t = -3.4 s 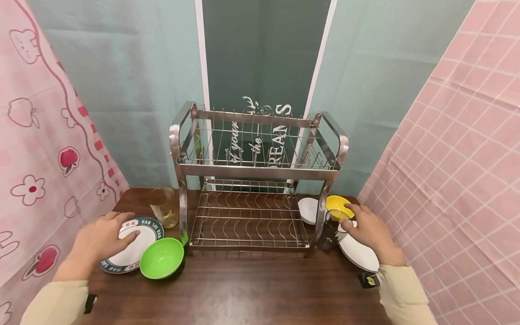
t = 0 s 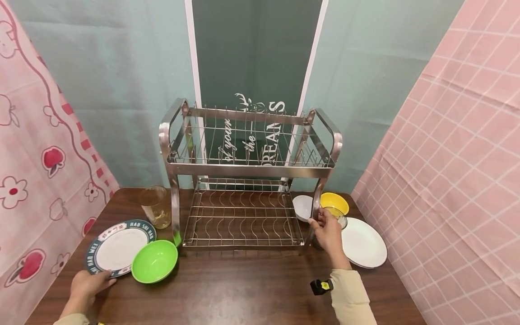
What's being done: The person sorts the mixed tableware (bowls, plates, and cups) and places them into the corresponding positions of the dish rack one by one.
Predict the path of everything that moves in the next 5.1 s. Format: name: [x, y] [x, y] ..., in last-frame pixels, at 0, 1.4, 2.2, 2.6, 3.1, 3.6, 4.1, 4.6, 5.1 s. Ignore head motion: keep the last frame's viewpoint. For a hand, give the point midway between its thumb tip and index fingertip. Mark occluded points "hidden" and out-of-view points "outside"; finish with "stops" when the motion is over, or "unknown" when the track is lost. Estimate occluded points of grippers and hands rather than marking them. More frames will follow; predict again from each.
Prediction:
white plate with teal lettered rim: hidden [109, 241] [105, 236] [104, 232] [102, 224] [99, 214] [96, 210] [100, 206] [98, 205]

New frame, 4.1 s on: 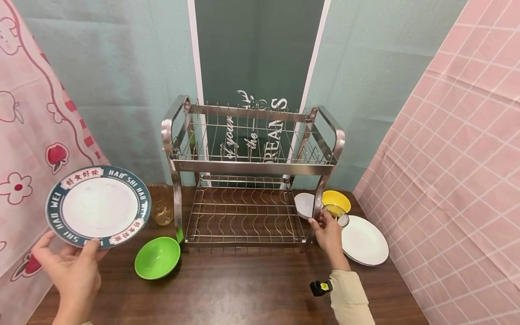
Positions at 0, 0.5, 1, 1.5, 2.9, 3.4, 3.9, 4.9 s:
white plate with teal lettered rim: [99, 207] [103, 203] [102, 202] [104, 185] [105, 140] [111, 129] [128, 123] [158, 111]
left hand: [75, 238] [74, 232] [73, 232] [76, 218] [71, 183] [79, 170] unknown

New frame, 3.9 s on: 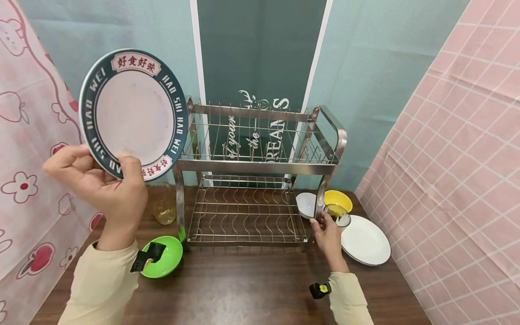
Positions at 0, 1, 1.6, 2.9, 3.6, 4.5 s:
white plate with teal lettered rim: [132, 122] [161, 111] [166, 109] [185, 112] stops

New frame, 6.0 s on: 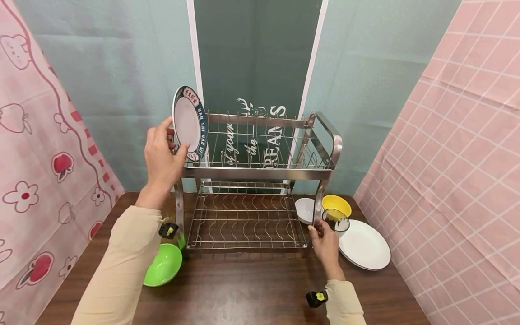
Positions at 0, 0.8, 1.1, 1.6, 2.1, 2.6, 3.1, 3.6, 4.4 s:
left hand: [181, 129] [182, 131] [183, 131] [183, 133] [176, 145] [170, 164] [170, 187] [172, 204] [183, 217]
right hand: [319, 227] [319, 228] [319, 228] [319, 227] [325, 233] [329, 239] [334, 249] [345, 259] [355, 260]

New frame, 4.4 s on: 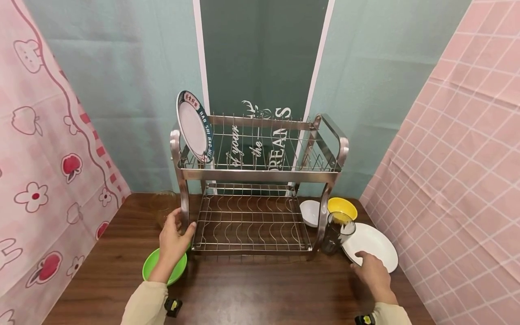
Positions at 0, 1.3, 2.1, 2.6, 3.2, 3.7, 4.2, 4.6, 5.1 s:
plain white plate: [371, 247] [370, 247] [371, 246] [380, 247] [376, 243] [374, 231] [374, 224] stops
right hand: [362, 264] [370, 272] [370, 261] [379, 256] [384, 252] [390, 247] [392, 244] [394, 242] [398, 241]

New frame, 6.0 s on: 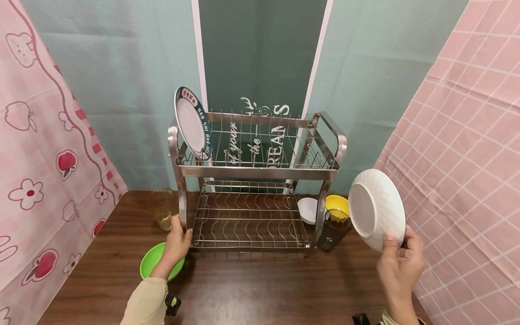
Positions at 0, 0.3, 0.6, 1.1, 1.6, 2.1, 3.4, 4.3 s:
plain white plate: [377, 210] [380, 209] [382, 205] [384, 192] [386, 181] [392, 167] [377, 124] [316, 110]
right hand: [401, 230] [405, 227] [406, 224] [410, 210] [413, 200] [420, 189] [403, 144] [335, 131]

